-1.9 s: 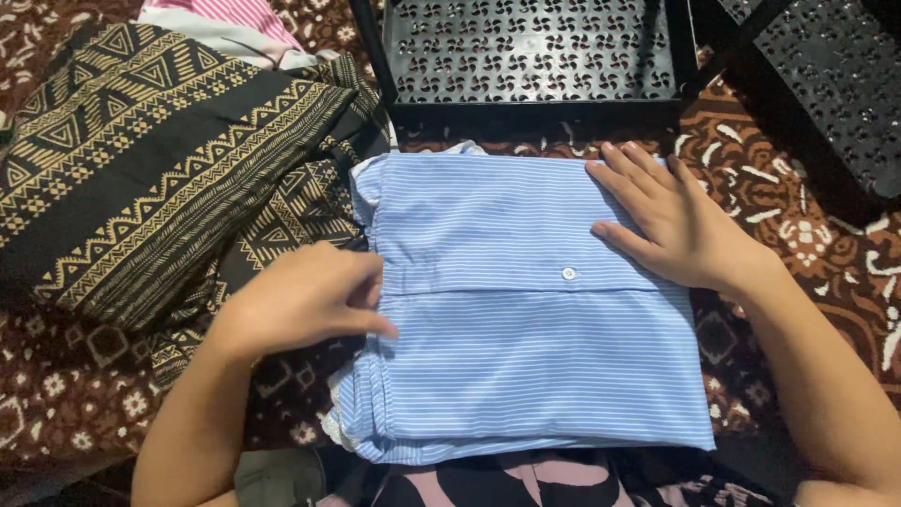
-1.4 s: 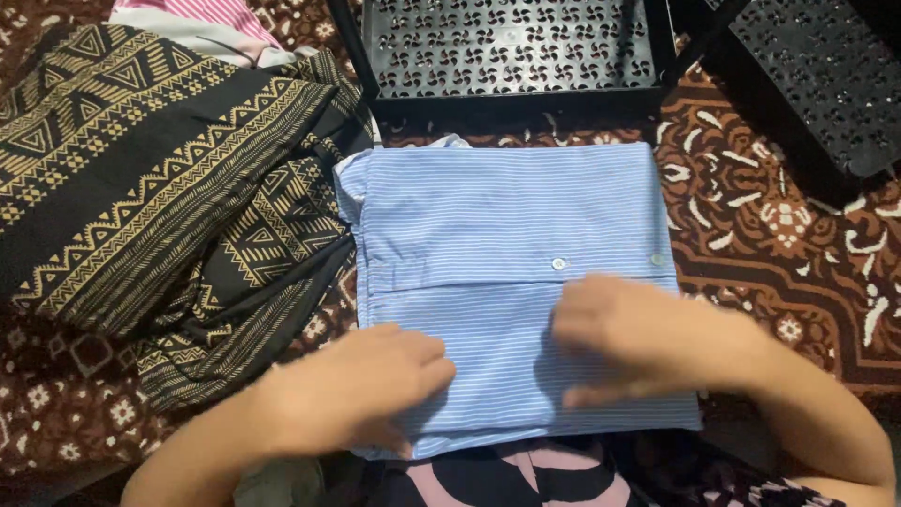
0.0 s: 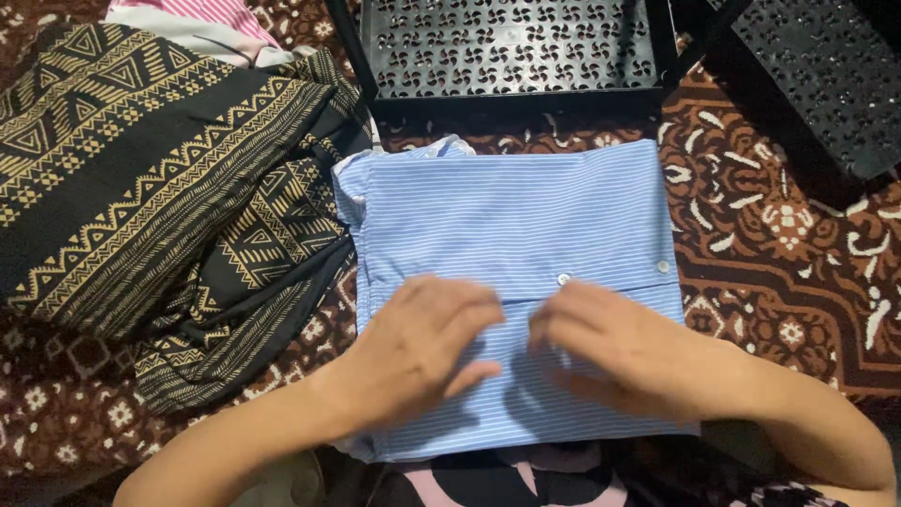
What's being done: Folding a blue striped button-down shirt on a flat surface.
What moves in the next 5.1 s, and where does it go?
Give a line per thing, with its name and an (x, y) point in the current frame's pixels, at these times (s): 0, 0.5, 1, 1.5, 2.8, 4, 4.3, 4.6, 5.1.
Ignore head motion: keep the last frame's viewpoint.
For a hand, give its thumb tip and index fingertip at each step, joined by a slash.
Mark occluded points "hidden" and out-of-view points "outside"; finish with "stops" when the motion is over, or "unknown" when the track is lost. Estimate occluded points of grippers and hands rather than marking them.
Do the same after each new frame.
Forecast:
blue striped button-down shirt: (514, 299) (523, 304) (526, 305) (525, 303) (520, 300) (522, 307) (525, 306) (524, 307) (534, 304)
left hand: (495, 381)/(495, 313) (489, 353)/(477, 250) (443, 265)/(426, 217) (389, 183)/(377, 157) (363, 160)/(349, 155) (450, 244)/(393, 158) (489, 274)/(450, 181) (522, 362)/(513, 252) (529, 365)/(523, 259)
right hand: (564, 402)/(545, 360) (532, 340)/(535, 233) (616, 196)/(639, 138) (624, 169)/(636, 143) (631, 154)/(632, 139) (572, 240)/(580, 159) (574, 241)/(580, 159) (575, 240)/(585, 157) (680, 382)/(687, 250)

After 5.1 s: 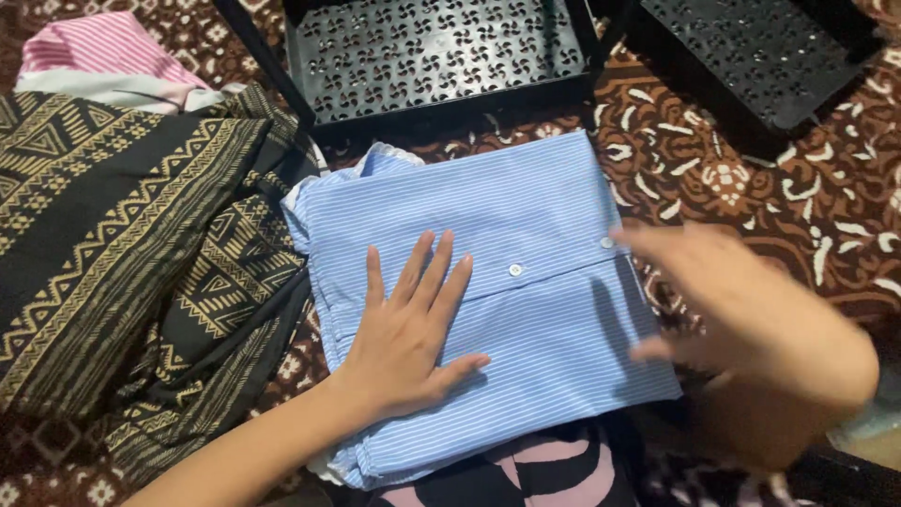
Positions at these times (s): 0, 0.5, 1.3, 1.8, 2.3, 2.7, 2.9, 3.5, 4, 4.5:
blue striped button-down shirt: (481, 301) (478, 307) (469, 303) (479, 295) (479, 293) (464, 293) (464, 291) (463, 298) (377, 331) (377, 313)
left hand: (487, 361)/(465, 260) (468, 465)/(478, 394) (417, 482)/(414, 457) (421, 453)/(450, 394) (495, 466)/(518, 332) (503, 351)/(471, 246) (508, 353)/(475, 252) (408, 294)/(454, 268) (276, 398)/(364, 355) (344, 446)/(330, 384)
right hand: (628, 354)/(612, 227) (637, 411)/(635, 368) (673, 416)/(668, 397) (674, 274)/(660, 209) (591, 218)/(589, 131) (578, 222)/(580, 122) (577, 217)/(575, 114) (538, 216)/(547, 122) (279, 238)/(271, 203) (314, 196)/(322, 170)

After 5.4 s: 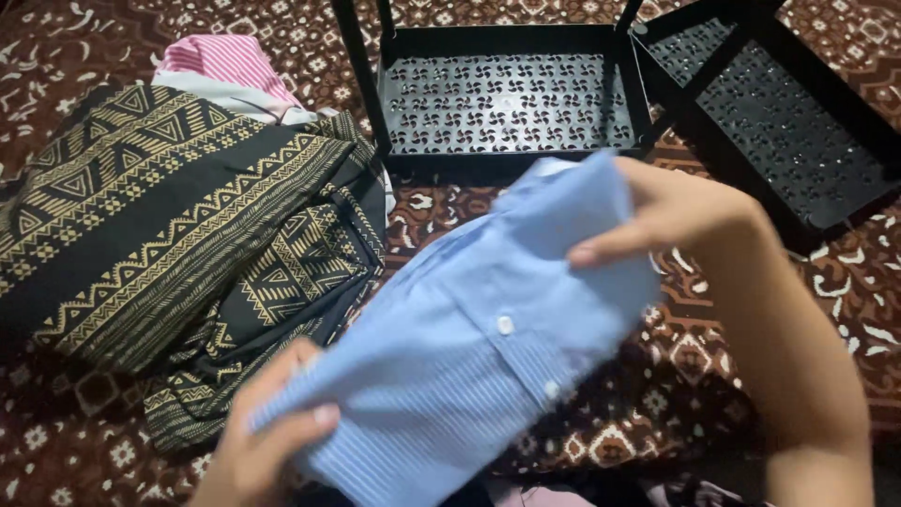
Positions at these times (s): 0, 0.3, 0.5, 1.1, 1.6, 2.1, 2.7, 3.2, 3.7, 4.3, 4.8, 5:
blue striped button-down shirt: (472, 335) (514, 267) (514, 268) (527, 256) (529, 250) (522, 253) (536, 253) (535, 246) (539, 261) (531, 258) (531, 257) (525, 255)
left hand: (330, 410)/(337, 384) (386, 212)/(397, 220) (410, 217)/(379, 203) (417, 206)/(406, 183) (412, 188)/(400, 189) (589, 308)/(592, 241) (627, 292)/(652, 228) (618, 289)/(652, 211) (653, 345)/(661, 280) (421, 203)/(378, 189) (415, 205)/(411, 206) (412, 208)/(410, 207)
right hand: (576, 266)/(531, 219) (613, 229)/(616, 216) (608, 194)/(621, 205) (628, 189)/(633, 186) (638, 191)/(645, 188) (672, 273)/(679, 256) (677, 278)/(679, 254) (646, 283)/(629, 230) (700, 309)/(683, 307) (623, 210)/(657, 238) (635, 203)/(642, 197) (626, 190)/(646, 179)

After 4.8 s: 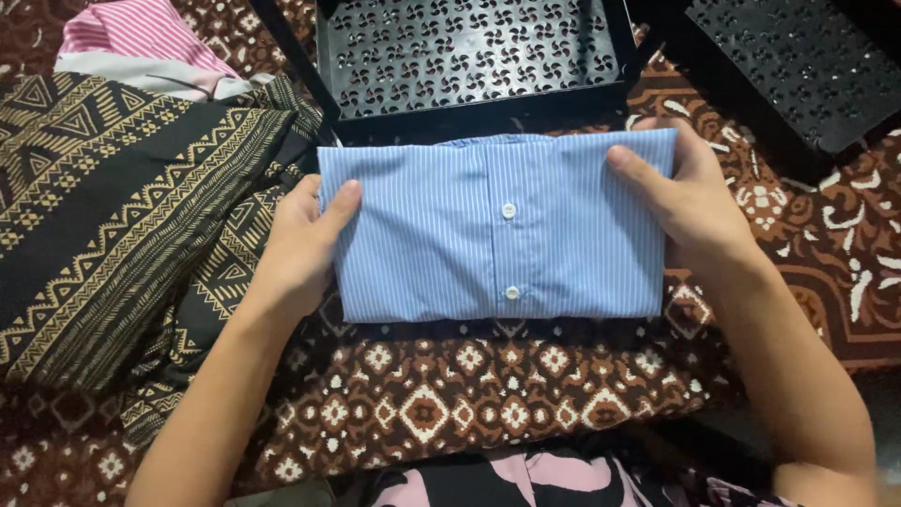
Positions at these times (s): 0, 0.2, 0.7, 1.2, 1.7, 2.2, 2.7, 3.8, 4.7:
left hand: (356, 184)/(357, 184) (358, 187)/(359, 184) (486, 295)/(479, 216) (461, 272)/(429, 195) (361, 171)/(343, 153) (505, 253)/(488, 179) (387, 205)/(352, 145) (366, 208)/(370, 194) (390, 270)/(375, 202)
right hand: (610, 155)/(621, 145) (602, 140)/(625, 123) (607, 127)/(633, 125) (612, 117)/(627, 125) (621, 159)/(635, 156) (475, 260)/(501, 170) (582, 167)/(586, 128) (592, 166)/(591, 150) (616, 138)/(621, 160)

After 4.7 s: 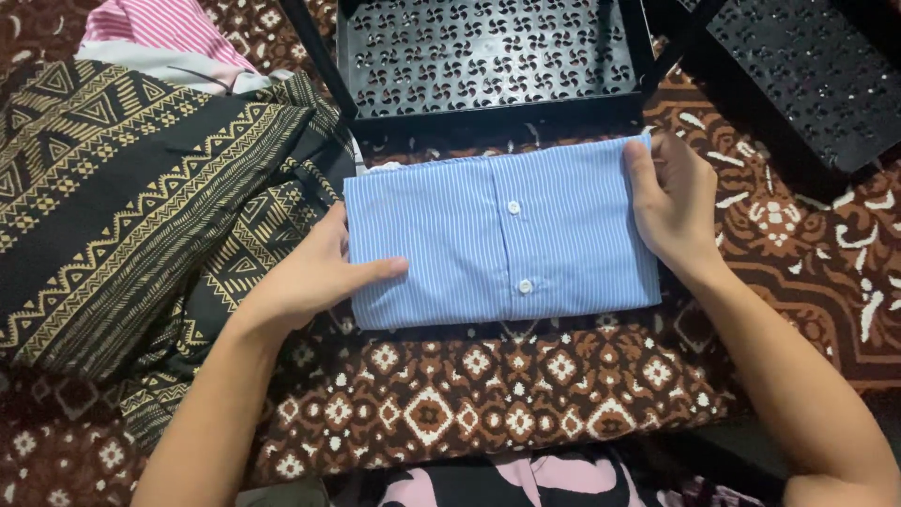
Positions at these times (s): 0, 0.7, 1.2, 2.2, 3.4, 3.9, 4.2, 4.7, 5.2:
blue striped button-down shirt: (503, 235) (503, 238) (505, 239) (504, 245) (502, 10) (499, 39) (495, 39) stops
left hand: (404, 267)/(389, 200) (401, 302)/(388, 193) (394, 306)/(375, 198) (492, 272)/(449, 178) outside outside outside (469, 32)/outside (481, 24)/outside
right hand: (631, 145)/(635, 167) (626, 151)/(639, 154) (627, 153)/(639, 155) (470, 274)/(488, 183) outside unknown

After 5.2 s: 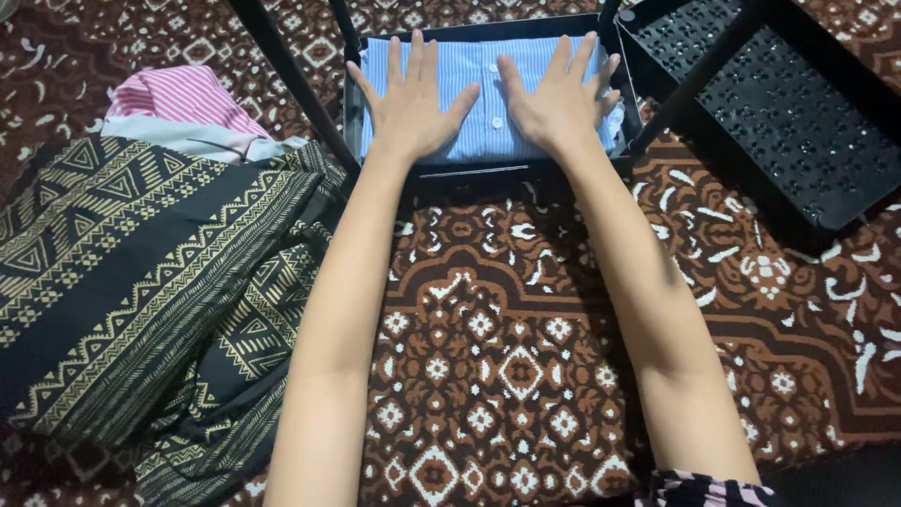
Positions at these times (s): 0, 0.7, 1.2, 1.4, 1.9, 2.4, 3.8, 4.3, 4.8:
left hand: (476, 90)/(427, 37) (482, 96)/(459, 49) (454, 74)/(408, 38) (442, 70)/(422, 38) (461, 68)/(393, 51) (491, 93)/(405, 47) (498, 92)/(437, 48) (498, 95)/(443, 53) (499, 97)/(442, 54)
right hand: (502, 64)/(571, 33) (498, 87)/(518, 46) (529, 80)/(559, 37) (572, 71)/(608, 38) (586, 66)/(625, 46) (558, 74)/(620, 40) (506, 92)/(540, 44) stops

